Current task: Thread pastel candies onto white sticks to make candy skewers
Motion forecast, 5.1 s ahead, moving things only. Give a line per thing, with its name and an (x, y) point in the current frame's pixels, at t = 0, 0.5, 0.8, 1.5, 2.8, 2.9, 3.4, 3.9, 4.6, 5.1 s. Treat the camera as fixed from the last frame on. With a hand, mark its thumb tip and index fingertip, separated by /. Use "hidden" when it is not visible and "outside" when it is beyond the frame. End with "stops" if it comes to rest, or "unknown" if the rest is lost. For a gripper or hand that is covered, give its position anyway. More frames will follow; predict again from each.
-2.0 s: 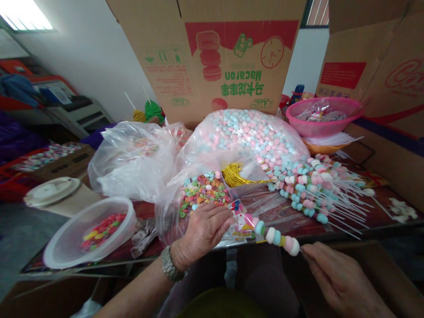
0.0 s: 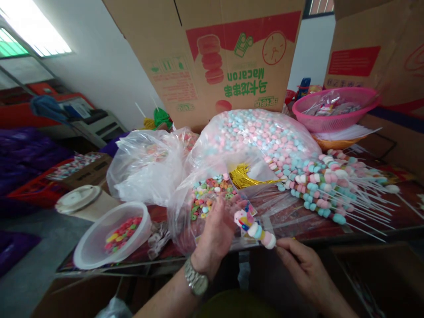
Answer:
pastel candy skewer: (257, 232) (234, 219) (233, 223) (233, 217) (233, 220) (230, 222) (229, 225) (235, 225) (230, 226) (231, 225)
clear printed candy wrapper: (235, 212) (221, 205) (216, 205) (218, 202) (224, 205) (221, 207) (215, 207) (222, 210) (218, 210) (223, 211)
left hand: (221, 195)/(226, 190) (226, 197)/(239, 206) (213, 192)/(224, 184) (222, 197)/(235, 206) (230, 206)/(243, 210) (223, 199)/(235, 196) (212, 189)/(220, 196) (212, 190)/(226, 197) (208, 193)/(223, 200) (214, 198)/(235, 206)
right hand: (278, 251)/(273, 259) (250, 244)/(250, 257) (258, 250)/(255, 266) (253, 246)/(252, 265) (248, 252)/(249, 273) (248, 255)/(246, 272) (250, 257)/(249, 274) (261, 259)/(257, 267) (249, 257)/(247, 274) (253, 263)/(250, 275)

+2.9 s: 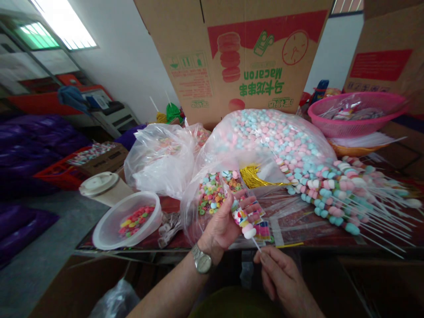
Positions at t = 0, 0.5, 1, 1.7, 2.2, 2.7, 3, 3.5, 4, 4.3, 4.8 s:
pastel candy skewer: (242, 218) (240, 222) (246, 222) (241, 223) (241, 222) (241, 221) (241, 218) (241, 221) (248, 225) (252, 229) (253, 229)
clear printed candy wrapper: (233, 203) (227, 203) (233, 207) (230, 206) (234, 207) (234, 209) (236, 208) (235, 209) (247, 209) (253, 215) (254, 213)
left hand: (237, 196)/(247, 194) (225, 185)/(232, 192) (224, 186)/(238, 193) (220, 188)/(235, 197) (226, 194)/(247, 204) (233, 191)/(240, 195) (233, 198)/(245, 205) (234, 196)/(244, 202) (258, 231)/(259, 223) (258, 236)/(258, 229) (259, 236)/(258, 230)
right hand: (259, 252)/(255, 269) (261, 255)/(257, 272) (270, 259)/(265, 266) (259, 255)/(255, 271) (262, 262)/(258, 273) (266, 261)/(259, 259) (266, 258)/(259, 252) (268, 265)/(258, 257) (273, 230)/(268, 237) (263, 232)/(260, 240) (265, 233)/(262, 239)

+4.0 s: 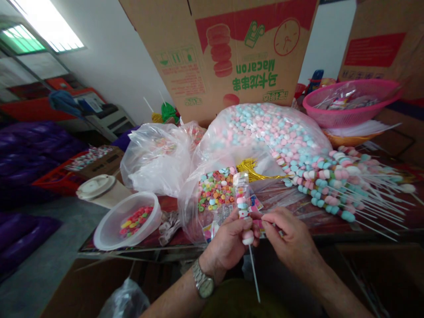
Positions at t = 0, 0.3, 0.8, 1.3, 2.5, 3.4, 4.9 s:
pastel candy skewer: (244, 218) (249, 222) (250, 222) (251, 221) (243, 220) (238, 200) (245, 251)
clear printed candy wrapper: (242, 203) (249, 209) (250, 206) (253, 208) (238, 213) (237, 197) (245, 251)
left hand: (254, 223)/(255, 216) (254, 228)/(254, 222) (256, 229)/(255, 222) (252, 224)/(251, 208) (231, 185)/(240, 196) (261, 206)/(274, 225) (256, 263)/(252, 266)
right hand: (269, 222)/(264, 228) (260, 224)/(257, 232) (262, 225)/(259, 231) (262, 231)/(260, 238) (267, 250)/(260, 240) (260, 235)/(252, 234) (253, 255)/(253, 258)

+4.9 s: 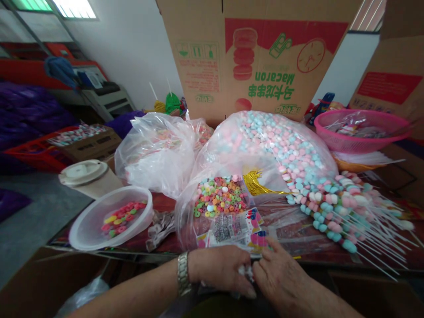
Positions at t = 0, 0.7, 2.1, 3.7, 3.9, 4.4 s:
pastel candy skewer: (244, 272) (225, 238) (236, 293) (304, 263) outside hidden
clear printed candy wrapper: (244, 272) (225, 238) (235, 295) (305, 262) outside hidden
gold twist tie: hidden (258, 182) (256, 253) hidden hidden hidden
left hand: (258, 291)/(254, 293) (235, 224)/(235, 229) (253, 260)/(257, 267) (273, 284)/(273, 250) (247, 228)/(244, 214) (237, 223)/(241, 222)
right hand: (252, 278)/(251, 280) (253, 182)/(254, 180) (252, 265)/(246, 255) (304, 262)/(302, 243) outside/(420, 304) (266, 236)/(272, 211)

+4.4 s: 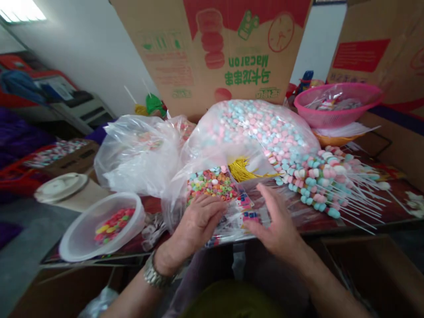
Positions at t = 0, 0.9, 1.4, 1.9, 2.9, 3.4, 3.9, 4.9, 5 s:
clear printed candy wrapper: (229, 221) (243, 216) (245, 219) (234, 207) (236, 224) (240, 224) (221, 200) (211, 193) (211, 191)
pastel candy skewer: hidden hidden hidden (332, 167) (300, 223) (284, 235) (238, 219) (234, 214) (235, 212)
left hand: (223, 212)/(228, 210) (256, 224)/(252, 229) (253, 219)/(252, 226) (233, 217)/(241, 213) (234, 225)/(242, 223) (239, 221)/(247, 218) (222, 185)/(227, 179) (209, 187)/(228, 187) (213, 187)/(226, 179)
right hand: (250, 218)/(254, 195) (262, 216)/(274, 233) (276, 203)/(283, 222) (362, 184)/(362, 191) (355, 246)/(351, 249) (337, 253)/(334, 258) (265, 239)/(266, 254) unknown

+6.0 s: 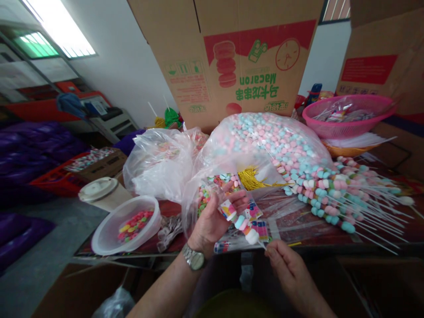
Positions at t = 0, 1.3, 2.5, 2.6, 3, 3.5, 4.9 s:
clear printed candy wrapper: (224, 204) (229, 201) (227, 202) (229, 201) (232, 203) (233, 206) (243, 200)
pastel candy skewer: (242, 224) (234, 211) (233, 209) (234, 208) (236, 208) (238, 213) (243, 198)
left hand: (217, 192)/(234, 186) (243, 194)/(244, 206) (230, 192)/(242, 204) (232, 192)/(245, 205) (239, 198)/(247, 214) (230, 187)/(235, 196) (247, 221)/(246, 214)
right hand: (267, 249)/(267, 264) (256, 247)/(251, 258) (264, 243)/(256, 243) (263, 240)/(255, 242) (268, 242)/(260, 242) (272, 247)/(265, 248) (264, 237)/(258, 238)

